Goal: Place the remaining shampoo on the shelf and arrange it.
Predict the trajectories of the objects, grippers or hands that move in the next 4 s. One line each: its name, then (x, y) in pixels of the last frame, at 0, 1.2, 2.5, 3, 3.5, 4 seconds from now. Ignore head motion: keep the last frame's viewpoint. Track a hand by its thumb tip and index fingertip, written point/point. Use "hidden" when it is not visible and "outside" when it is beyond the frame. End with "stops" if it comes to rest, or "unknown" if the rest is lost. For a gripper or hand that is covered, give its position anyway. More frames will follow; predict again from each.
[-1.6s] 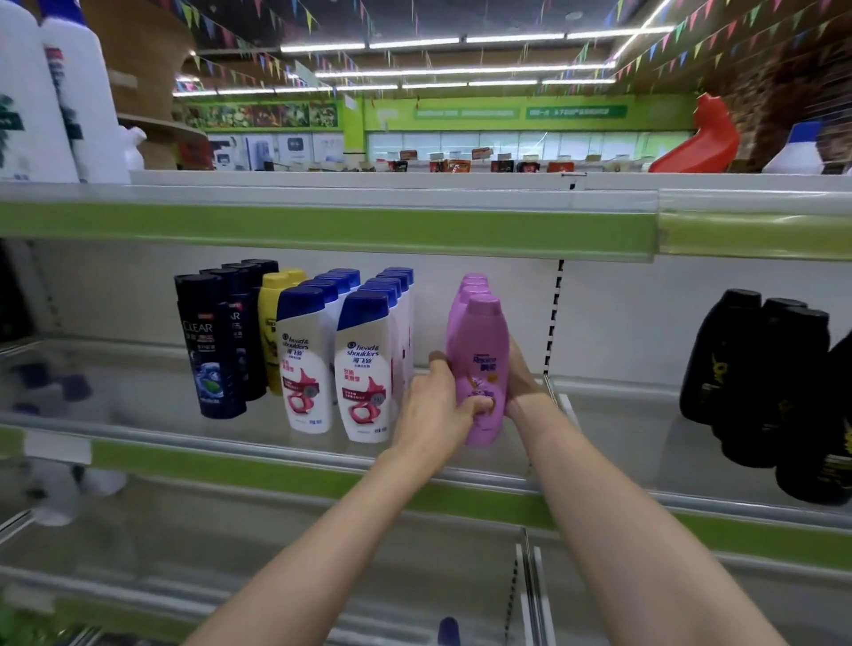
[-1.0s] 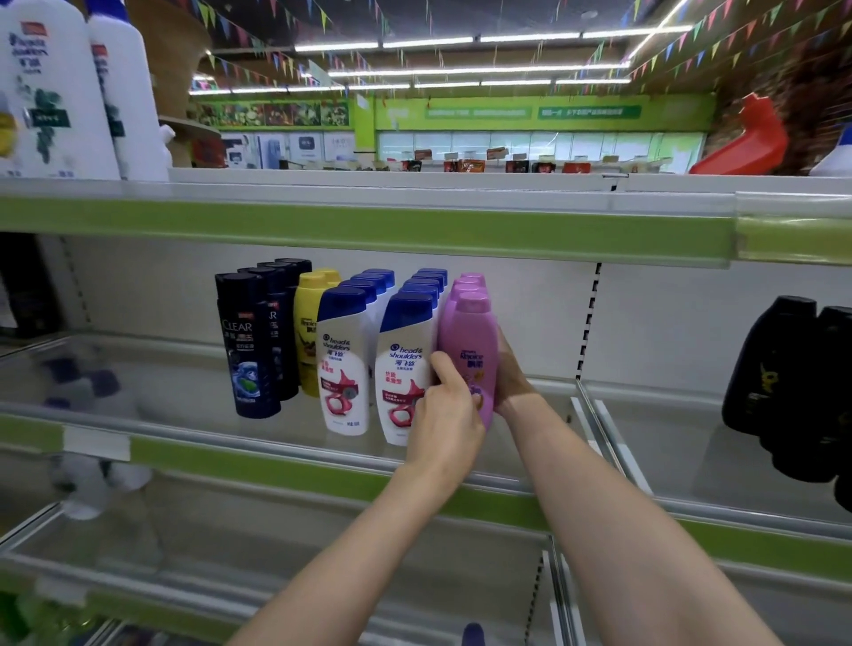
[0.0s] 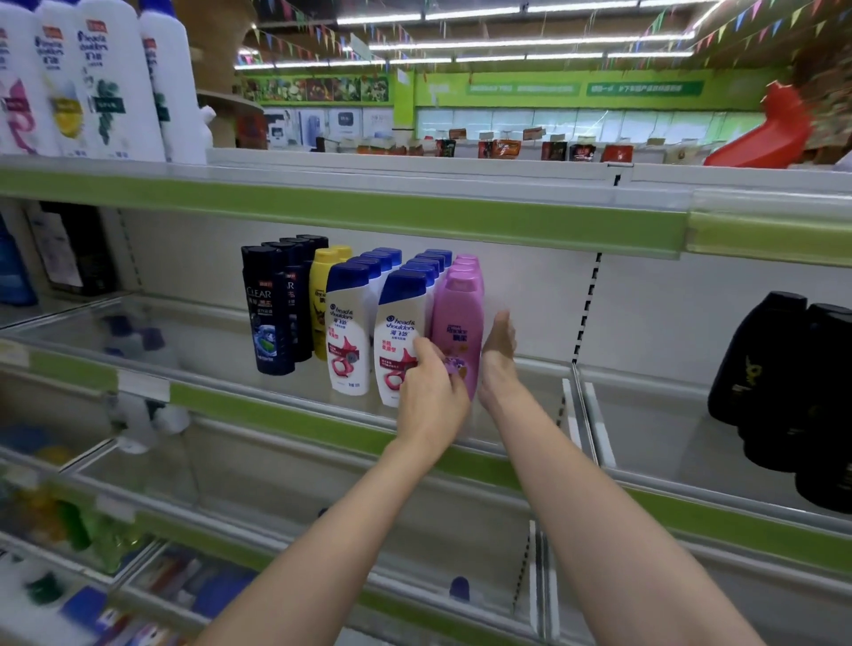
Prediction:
row of black shampoo bottles: (788, 393) outside (835, 409) (827, 413) (789, 404) (790, 405)
left hand: (452, 369)/(437, 351) outside/(793, 406) (839, 485)/(792, 393) (832, 379)/(839, 394) (796, 335)/(779, 344) outside/(750, 341)
right hand: (504, 300)/(473, 317) outside outside outside/(821, 398) outside/(784, 373) outside/(780, 357)

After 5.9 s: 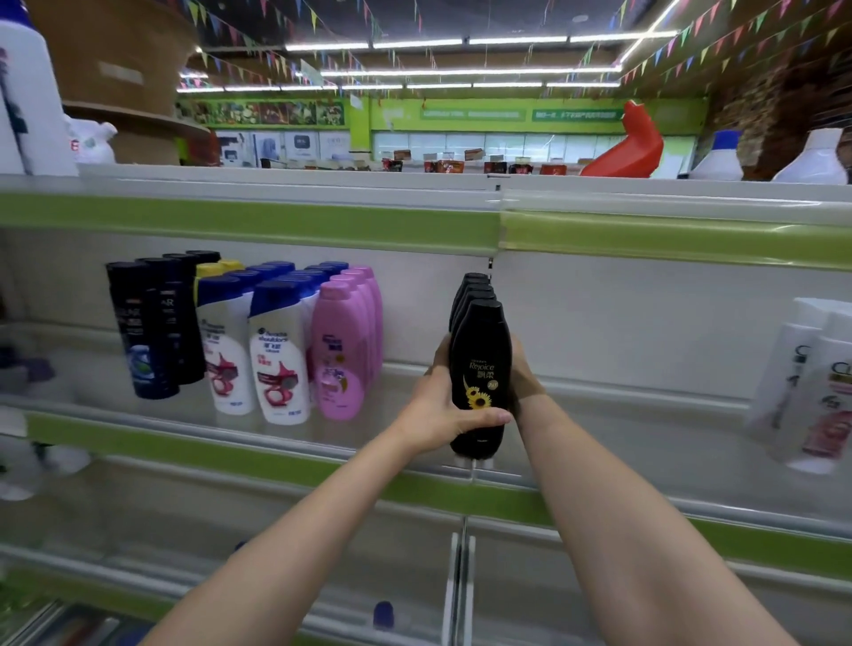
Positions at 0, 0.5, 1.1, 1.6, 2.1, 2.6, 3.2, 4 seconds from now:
row of black shampoo bottles: (479, 370) (431, 362) (408, 357) (397, 355) stops
white Clear shampoo bottles: (815, 386) (815, 386) (815, 386) (815, 386) (815, 386) (815, 386) (730, 370) (552, 349)
left hand: (508, 417)/(465, 340) (461, 407)/(401, 377) (419, 399)/(364, 404) (416, 385)/(347, 363) (563, 395)/(562, 402) outside/(760, 366) (812, 382)/(751, 367) (570, 361)/(550, 346)

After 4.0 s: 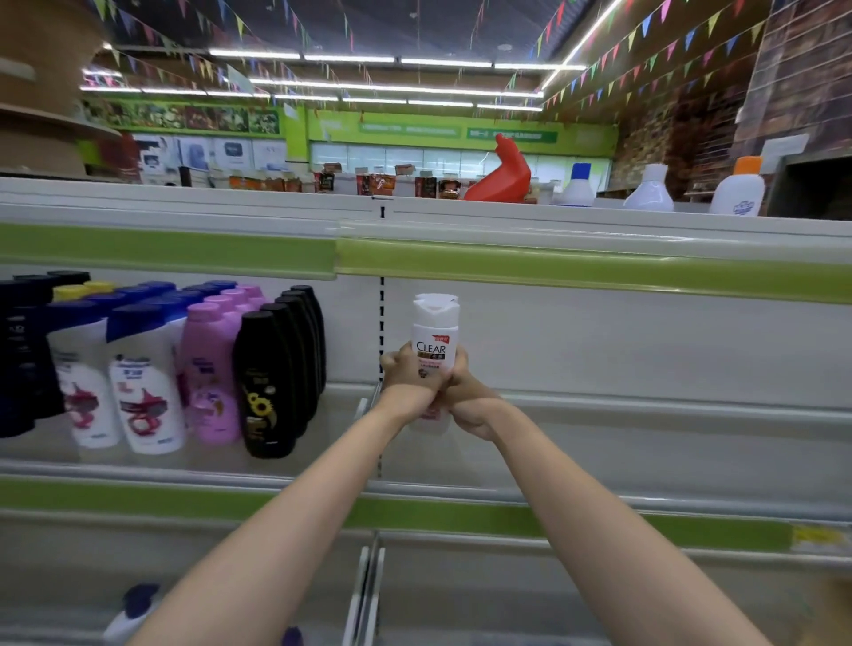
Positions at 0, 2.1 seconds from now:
white Clear shampoo bottles: (434, 360) (342, 349)
left hand: (446, 371)/(433, 357) (317, 438)/(342, 409)
right hand: (428, 406)/(435, 348) (348, 392)/(355, 386)

